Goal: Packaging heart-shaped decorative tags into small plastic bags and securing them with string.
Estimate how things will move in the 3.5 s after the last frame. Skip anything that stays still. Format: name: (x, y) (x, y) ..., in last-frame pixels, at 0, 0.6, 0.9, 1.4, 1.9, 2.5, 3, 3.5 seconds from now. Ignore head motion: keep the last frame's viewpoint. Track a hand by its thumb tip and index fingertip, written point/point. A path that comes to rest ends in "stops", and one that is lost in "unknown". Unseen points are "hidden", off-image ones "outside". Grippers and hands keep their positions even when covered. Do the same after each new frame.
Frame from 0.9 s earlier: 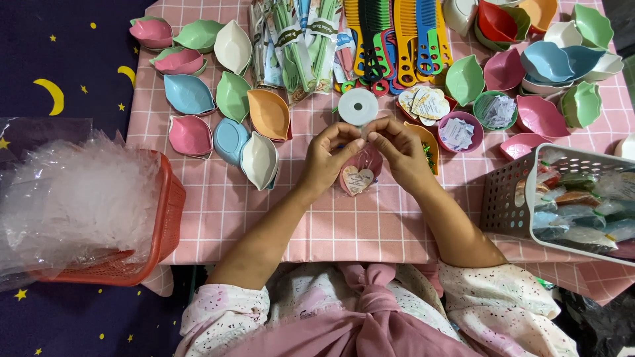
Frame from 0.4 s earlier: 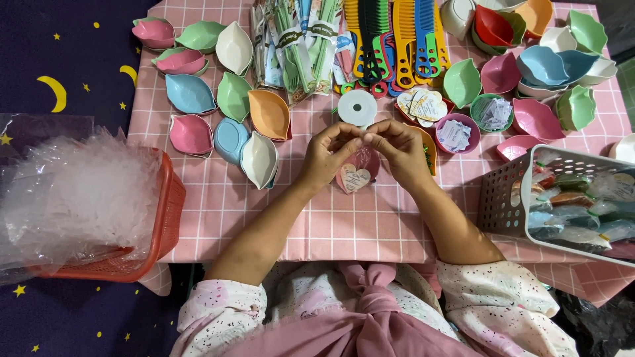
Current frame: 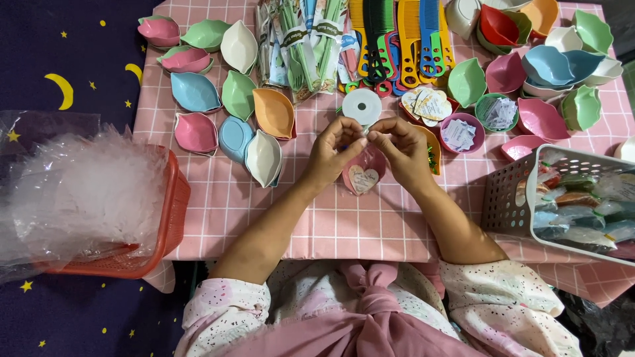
small clear bag with pink dish and heart tag: (363, 171) (369, 167) (372, 162) (374, 171) (376, 167) (366, 171) (370, 166) (365, 165)
left hand: (366, 140)/(362, 127) (363, 136)/(358, 135) (366, 135)/(361, 139) (370, 138)/(366, 138) (373, 139)/(367, 129) (374, 138)/(378, 133) (373, 140)/(366, 127) (369, 144)/(358, 131)
right hand: (369, 134)/(368, 131) (362, 145)/(372, 144) (367, 141)/(373, 144) (371, 148)/(377, 145) (378, 141)/(385, 143) (381, 132)/(378, 126) (385, 129)/(382, 132) (382, 136)/(379, 135)

